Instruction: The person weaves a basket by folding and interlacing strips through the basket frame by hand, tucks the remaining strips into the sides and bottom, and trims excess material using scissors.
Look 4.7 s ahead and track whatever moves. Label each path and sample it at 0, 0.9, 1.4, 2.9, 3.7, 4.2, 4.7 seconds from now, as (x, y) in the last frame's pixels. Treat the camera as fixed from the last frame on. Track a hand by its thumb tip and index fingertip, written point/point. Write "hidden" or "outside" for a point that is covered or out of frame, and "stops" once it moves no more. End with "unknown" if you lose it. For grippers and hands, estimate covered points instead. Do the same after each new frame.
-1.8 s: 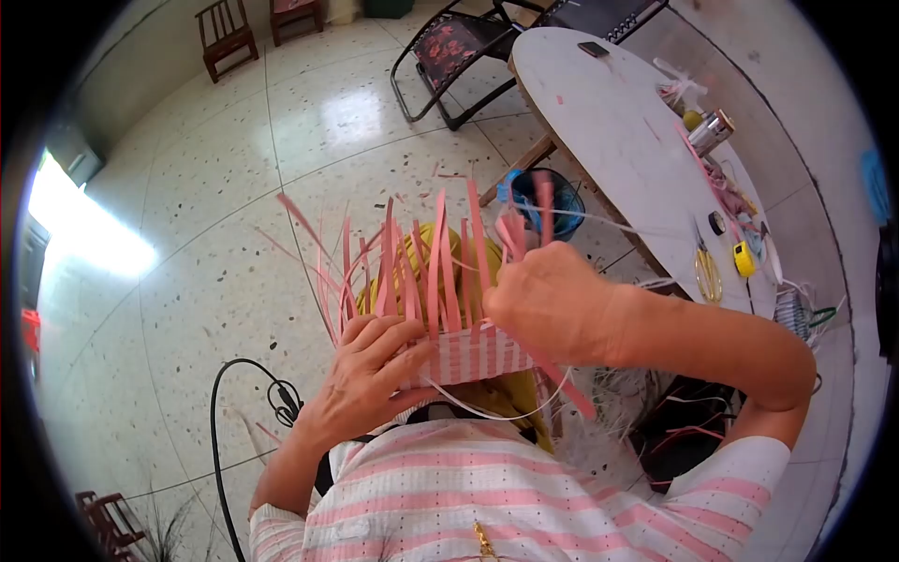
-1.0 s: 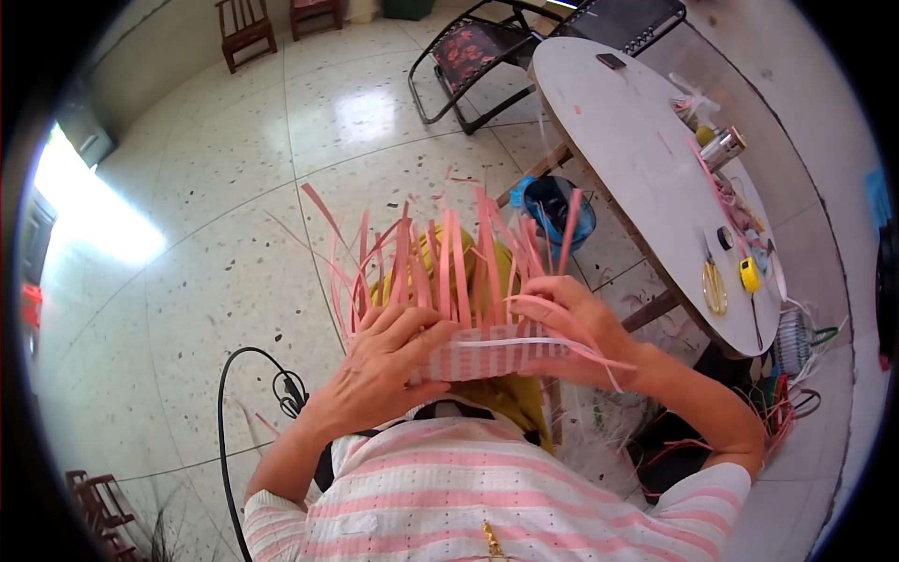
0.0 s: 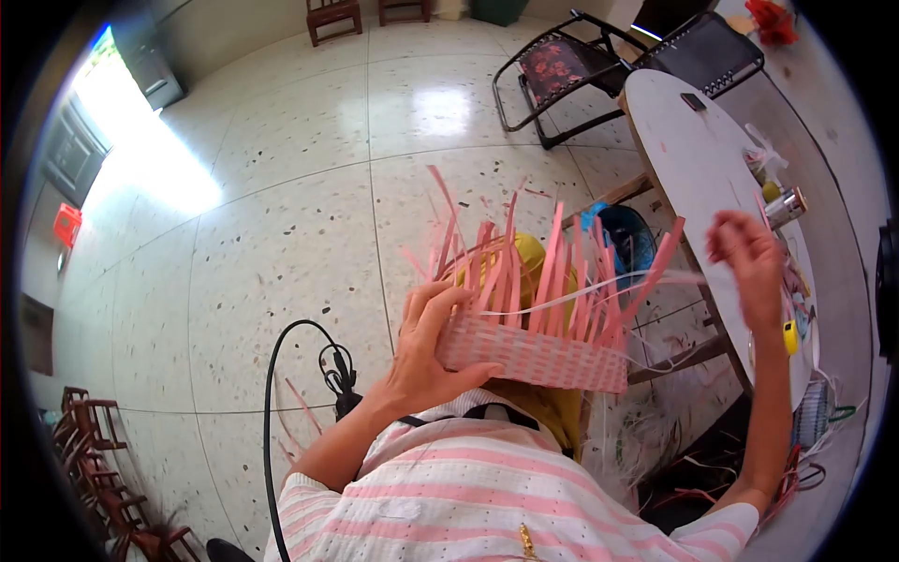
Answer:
white plastic weaving strip: (618, 281) (500, 302) (466, 263) (558, 169) (527, 337) (535, 328) (503, 300)
left hand: (485, 367)/(474, 295) (494, 377)/(471, 312) (496, 380)/(473, 311) (498, 383)/(471, 310) (494, 381)/(478, 319) (507, 397)/(510, 337) (508, 393)/(509, 331)
right hand: (720, 225)/(711, 214) (514, 300)/(514, 307) (493, 283)/(496, 275) (470, 286)/(478, 280) (529, 340)/(540, 353) (552, 317)/(557, 320) (518, 314)/(520, 304)

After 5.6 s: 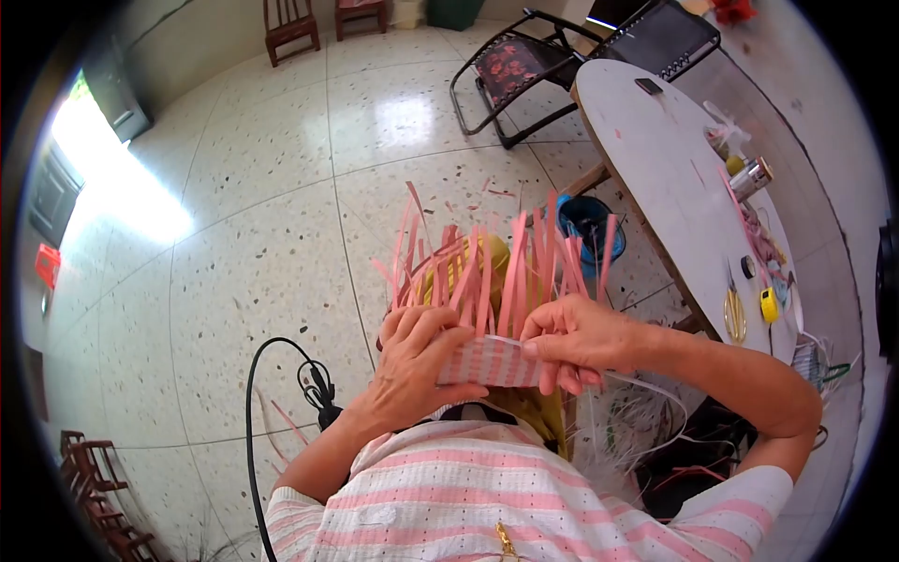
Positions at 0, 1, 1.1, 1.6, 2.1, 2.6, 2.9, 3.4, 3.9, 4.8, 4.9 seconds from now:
pink and white woven basket: (494, 351) (502, 350) (501, 356) (501, 352) (500, 351) (505, 341) (510, 345) (513, 349) stops
white plastic weaving strip: (525, 346) (499, 317) (491, 324) (614, 252) (547, 322) (557, 333) (554, 339) (546, 315) (551, 328) (572, 350) (569, 348)
left hand: (477, 393)/(474, 330) (489, 392)/(494, 328) (491, 391)/(494, 327) (488, 398)/(492, 335) (485, 393)/(490, 329) (485, 384)/(494, 318) (517, 390)/(532, 328) (519, 397)/(534, 336) (517, 395)/(527, 333) (529, 403)/(554, 346) (529, 408)/(552, 348)
right hand: (525, 348)/(528, 360) (521, 315)/(517, 311) (525, 319)/(525, 310) (536, 321)/(516, 311) (555, 324)/(562, 329) (562, 337)/(553, 338) (563, 345)/(551, 343) (563, 309)/(556, 302) (572, 311)/(579, 312) (577, 358)/(573, 357) (581, 349)/(578, 342)

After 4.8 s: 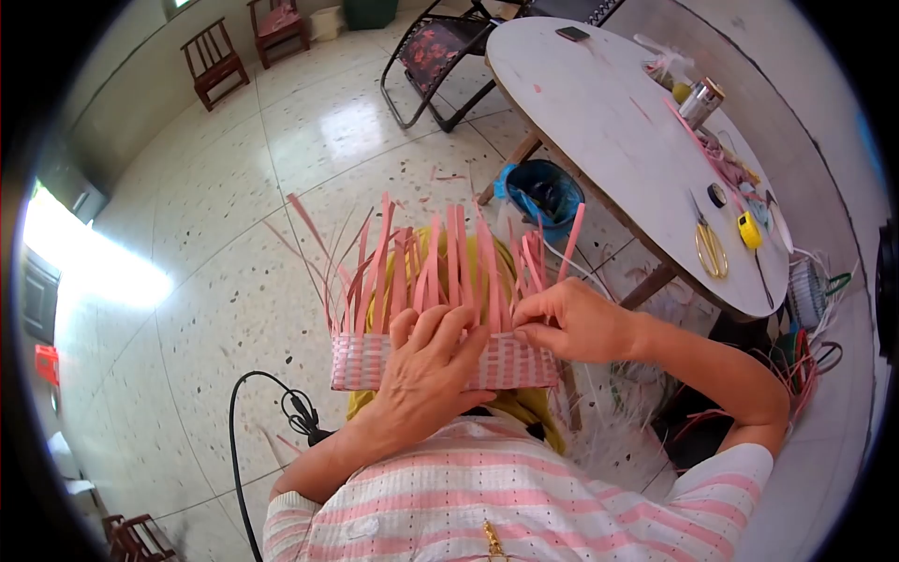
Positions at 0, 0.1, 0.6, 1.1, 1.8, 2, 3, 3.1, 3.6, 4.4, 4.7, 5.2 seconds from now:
pink and white woven basket: (444, 348) (446, 351) (445, 355) (441, 353) (448, 353) (453, 353) (449, 360) (449, 361) (452, 359) (463, 358) (464, 357) (471, 356)
white plastic weaving strip: (514, 333) (508, 333) (491, 333) (558, 274) (539, 347) (539, 345) (603, 264) (608, 267) (552, 352) (565, 350) stops
left hand: (482, 397)/(489, 334) (483, 402)/(488, 337) (482, 404)/(483, 336) (480, 398)/(487, 330) (493, 397)/(504, 341) (499, 396)/(507, 338) (491, 409)/(504, 350) stops
right hand: (520, 341)/(519, 340) (521, 331)/(518, 324) (517, 326)/(513, 322) (519, 361)/(517, 356) (543, 357)/(547, 345) (546, 350)/(550, 340) (530, 326)/(522, 320) (533, 329)/(532, 324) (555, 361)/(559, 366) (570, 342)/(567, 340) (565, 362)/(564, 368) (570, 361)/(567, 361)

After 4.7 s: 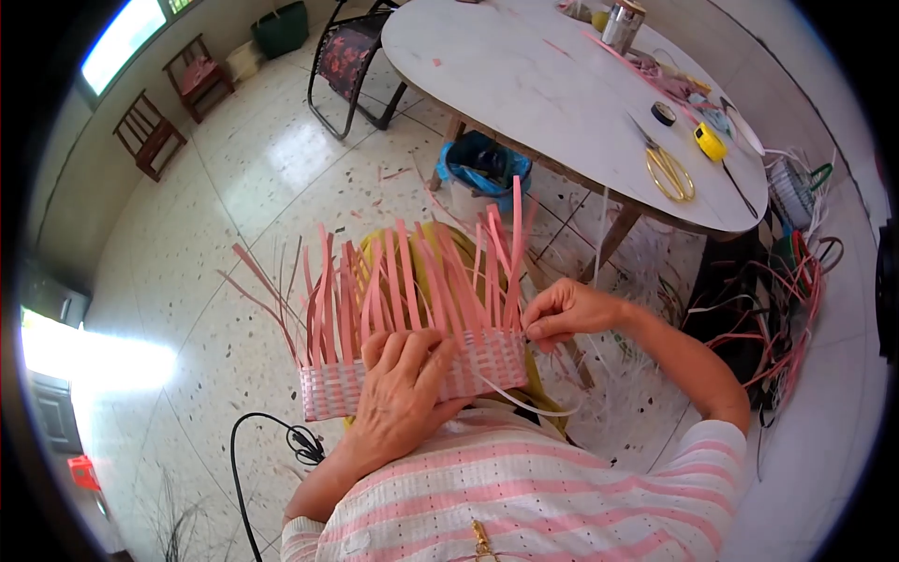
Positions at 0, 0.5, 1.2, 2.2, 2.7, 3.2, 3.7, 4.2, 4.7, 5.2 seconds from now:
pink and white woven basket: (413, 361) (419, 358) (415, 358) (408, 357) (404, 360) (392, 366) (396, 366) (386, 367) (392, 363) (395, 360)
white plastic weaving strip: (527, 334) (523, 329) (524, 307) (558, 291) hidden hidden hidden hidden hidden hidden
white plastic weaving strip: (523, 405) (523, 405) (523, 405) (523, 405) (523, 405) (475, 361) (448, 329) (411, 330) (475, 327) (508, 326)
left hand: (459, 401)/(455, 341) (459, 401)/(453, 347) (456, 395)/(448, 341) (461, 395)/(445, 338) (457, 392)/(442, 336) (448, 399)/(431, 330) (447, 399)/(428, 340) (444, 401)/(425, 343) (445, 401)/(425, 342) (444, 397)/(427, 334)
right hand: (529, 336)/(531, 342) (533, 334)/(530, 335) (534, 322)/(532, 326) (508, 383)/(503, 312) (499, 378)/(483, 324) (466, 337)/(458, 339) (474, 316)/(462, 304) (448, 315)/(439, 312) (486, 322)/(492, 318) (516, 327)/(518, 332)

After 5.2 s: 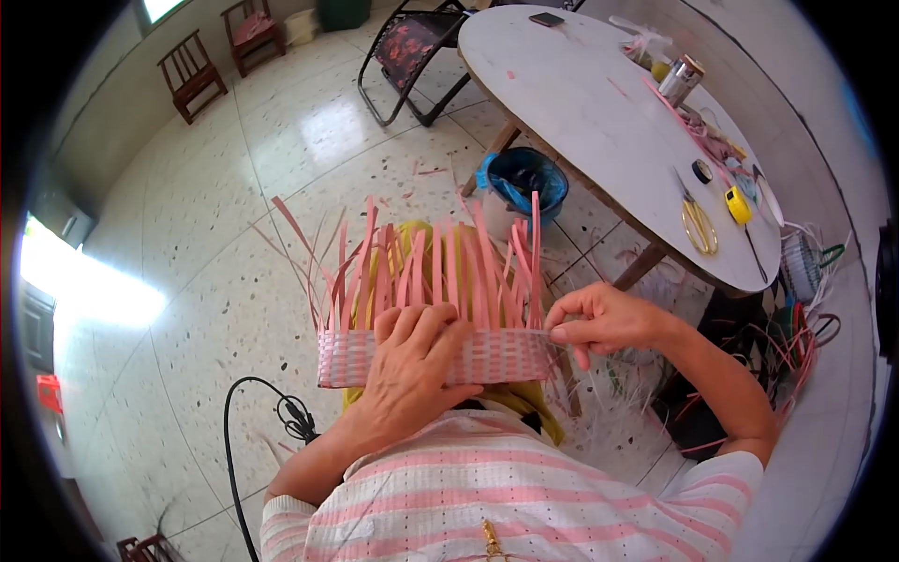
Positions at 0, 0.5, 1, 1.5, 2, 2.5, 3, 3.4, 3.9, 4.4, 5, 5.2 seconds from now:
pink and white woven basket: (433, 346) (436, 355) (437, 354) (435, 347) (445, 347) (446, 348) (447, 352) (445, 343) (472, 289) (457, 292) (428, 323) (430, 327)
white plastic weaving strip: (551, 333) (545, 322) (513, 309) (546, 323) (553, 325) (552, 322) (555, 334) hidden hidden hidden hidden hidden
left hand: (471, 391)/(473, 326) (496, 398)/(512, 332) (497, 402)/(513, 336) (495, 388)/(502, 325) (511, 391)/(532, 327) (512, 390)/(532, 333) (510, 391)/(531, 333) (505, 380)/(522, 320) (488, 336)/(495, 255) (439, 359)/(375, 272) (424, 378)/(401, 303) (423, 379)/(401, 306)
right hand: (553, 336)/(550, 341) (546, 330)/(539, 325) (529, 307)/(520, 301) (548, 325)/(545, 328) (554, 338)/(548, 339) (561, 313)/(558, 301) (553, 334)/(545, 334) (539, 386)/(532, 319) (534, 342)/(555, 242) (519, 327)/(520, 238) (482, 362)/(461, 285) (479, 363)/(462, 290)

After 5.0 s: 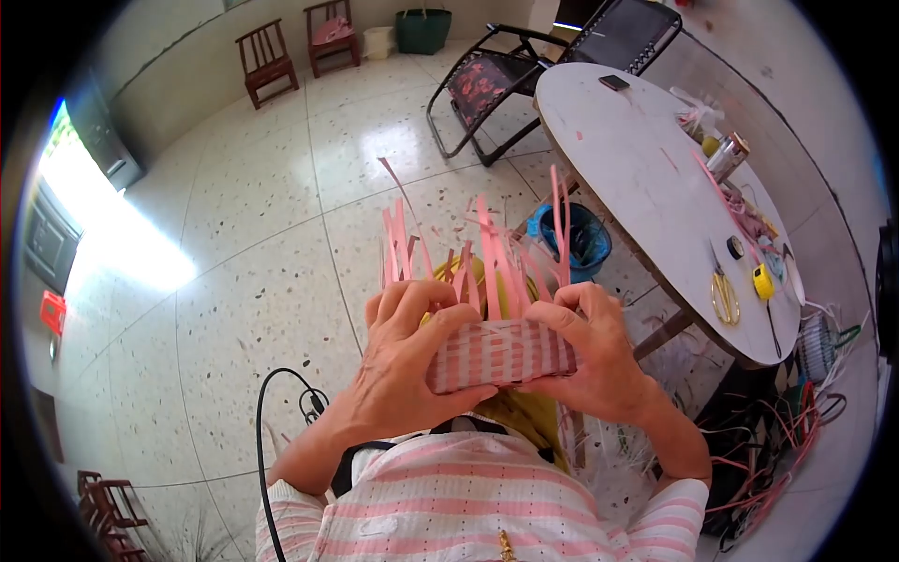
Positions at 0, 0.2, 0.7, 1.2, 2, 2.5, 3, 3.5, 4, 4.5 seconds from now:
white plastic weaving strip: hidden hidden (543, 324) (536, 333) (533, 331) (539, 326) (524, 298) (491, 289) (556, 319) (579, 330)
left hand: (476, 389)/(477, 318) (475, 389)/(476, 321) (480, 399)/(467, 321) (481, 399)/(468, 323) (487, 399)/(474, 325) (490, 400)/(477, 326) (490, 402)/(483, 325) (498, 404)/(493, 330) (490, 401)/(485, 327) (484, 392)/(481, 323)
right hand: (527, 385)/(527, 314) (524, 385)/(527, 318) (551, 350)/(542, 313) (545, 340)/(532, 329) (546, 325)/(545, 320) (549, 318)/(543, 313) (540, 293)/(543, 284) (518, 288)/(507, 276) (576, 323)/(572, 326) (590, 338)/(600, 339)

